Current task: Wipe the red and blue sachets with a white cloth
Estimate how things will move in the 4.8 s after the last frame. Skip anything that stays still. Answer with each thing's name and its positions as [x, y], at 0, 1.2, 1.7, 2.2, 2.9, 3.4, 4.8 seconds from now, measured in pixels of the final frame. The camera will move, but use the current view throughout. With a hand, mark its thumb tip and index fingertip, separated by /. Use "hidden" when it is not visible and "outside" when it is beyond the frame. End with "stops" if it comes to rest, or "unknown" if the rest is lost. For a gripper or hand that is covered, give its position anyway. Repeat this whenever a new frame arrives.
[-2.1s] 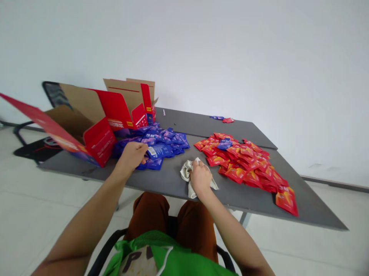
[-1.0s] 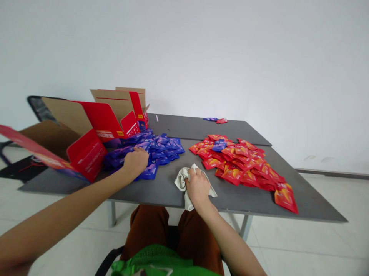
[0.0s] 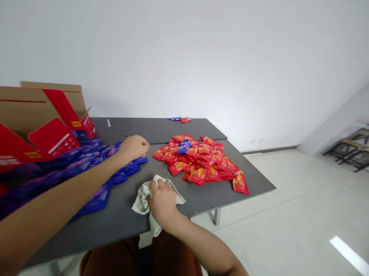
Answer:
white cloth: [150, 201] [144, 204] [146, 208] [147, 229] [161, 205] [139, 204] [159, 212]
blue sachet: [184, 146] [150, 175] [148, 182] [145, 188] [140, 194] [114, 203] [132, 195]
left hand: [156, 146]/[153, 150] [144, 185]/[147, 188] unknown
right hand: [151, 195]/[152, 189] [144, 191]/[146, 184] [144, 194]/[148, 190] [147, 207]/[142, 203] [158, 195]/[162, 185] [130, 198]/[132, 191] [157, 198]/[156, 188]

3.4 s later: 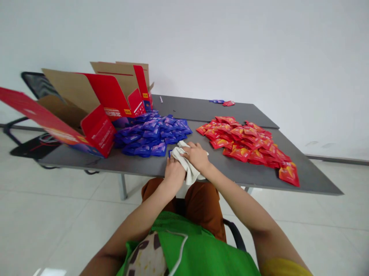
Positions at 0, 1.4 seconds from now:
white cloth: [187, 161] [202, 171]
blue sachet: [172, 154] [184, 152]
left hand: [181, 162]/[183, 154] [181, 167]/[178, 159]
right hand: [182, 154]/[182, 150] [202, 160]/[201, 153]

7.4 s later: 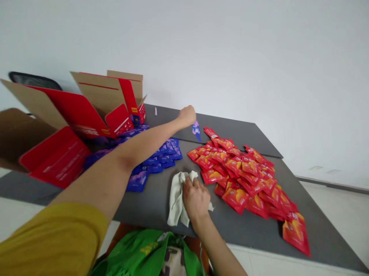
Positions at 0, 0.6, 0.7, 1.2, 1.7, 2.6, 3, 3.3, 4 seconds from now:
white cloth: [181, 198] [202, 215] [206, 208] [186, 229] [187, 198] [185, 218] [190, 189] [186, 235] [183, 197]
blue sachet: [196, 130] [180, 210] [180, 210] [187, 189] [176, 207] [181, 188] [182, 195] [176, 181] [168, 198]
left hand: [198, 117]/[193, 115] [185, 177]/[174, 165] [183, 178]/[168, 163] [172, 243]/[176, 226] [172, 230]/[176, 222] [175, 231]/[176, 228] [187, 216]/[177, 204] [166, 199]/[169, 198] [156, 204]/[156, 208]
right hand: [188, 186]/[187, 180] [216, 193]/[215, 184] [217, 190]/[220, 180] [181, 215]/[179, 198] [187, 184]/[183, 172] [178, 200]/[174, 191] [192, 173]/[192, 159] [194, 219]/[190, 199] [187, 181]/[187, 179]

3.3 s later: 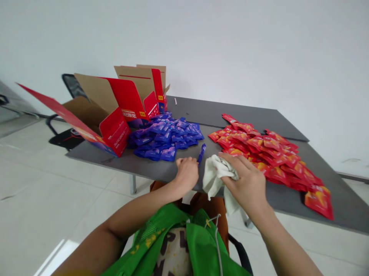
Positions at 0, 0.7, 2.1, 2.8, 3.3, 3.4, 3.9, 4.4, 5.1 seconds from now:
white cloth: [219, 179] [208, 167] [214, 175] [199, 189] [208, 173] [207, 172] [204, 174] [208, 175] [208, 176]
blue sachet: [201, 154] [195, 167] [194, 170] [190, 173] [202, 152] [202, 150] [196, 153] [159, 130] hidden
left hand: [194, 165]/[196, 166] [187, 168]/[186, 173] [190, 174]/[184, 179] [190, 172]/[180, 179] [196, 181]/[199, 173] [192, 179]/[192, 176] [186, 172]/[182, 178] [150, 129]/[152, 136] [146, 121]/[145, 129]
right hand: [225, 169]/[221, 155] [212, 153]/[210, 153] [213, 161]/[216, 147] [198, 178]/[195, 172] [205, 155]/[213, 163] [204, 153]/[213, 162] [199, 157]/[204, 158] [208, 157]/[207, 155] [207, 160]/[208, 158]

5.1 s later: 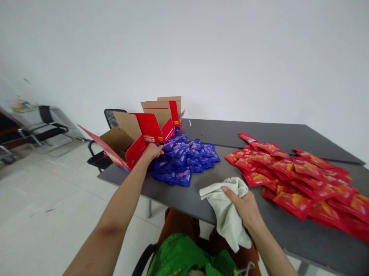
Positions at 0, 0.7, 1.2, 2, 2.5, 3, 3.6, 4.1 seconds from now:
white cloth: [227, 209] [241, 207] [221, 196] [266, 214] [219, 200] [235, 200] [237, 193] [234, 195]
red sachet: [246, 138] [246, 138] [256, 141] [234, 174] [223, 188] [213, 199] stops
left hand: [164, 146]/[162, 153] [234, 138]/[236, 137] [256, 144]/[258, 140] [226, 179]/[239, 175] [215, 219]/[217, 210] [209, 217]/[214, 209] [209, 216]/[214, 209] [212, 216]/[212, 209]
right hand: [224, 188]/[226, 185] [240, 197]/[241, 184] [223, 207]/[227, 192] [276, 203]/[282, 198] [216, 199]/[217, 187] [225, 183]/[225, 180] [222, 184]/[224, 181] [224, 185]/[220, 180]

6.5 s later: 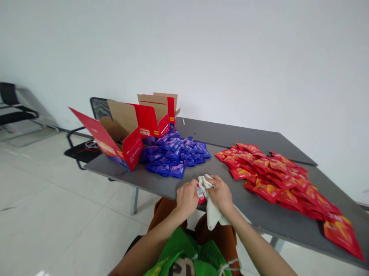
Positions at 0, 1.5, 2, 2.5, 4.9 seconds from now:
white cloth: [212, 202] [224, 191] [206, 199] [225, 183] [210, 193]
red sachet: [201, 195] [201, 185] [195, 195] [188, 179] hidden
left hand: [193, 187]/[198, 187] [199, 192]/[192, 175] [191, 193]/[195, 188] [176, 187]/[185, 181] [213, 181]/[209, 179]
right hand: [209, 185]/[201, 180] [222, 177]/[227, 172] [203, 185]/[203, 181] [228, 168]/[230, 162] [214, 175]/[216, 171]

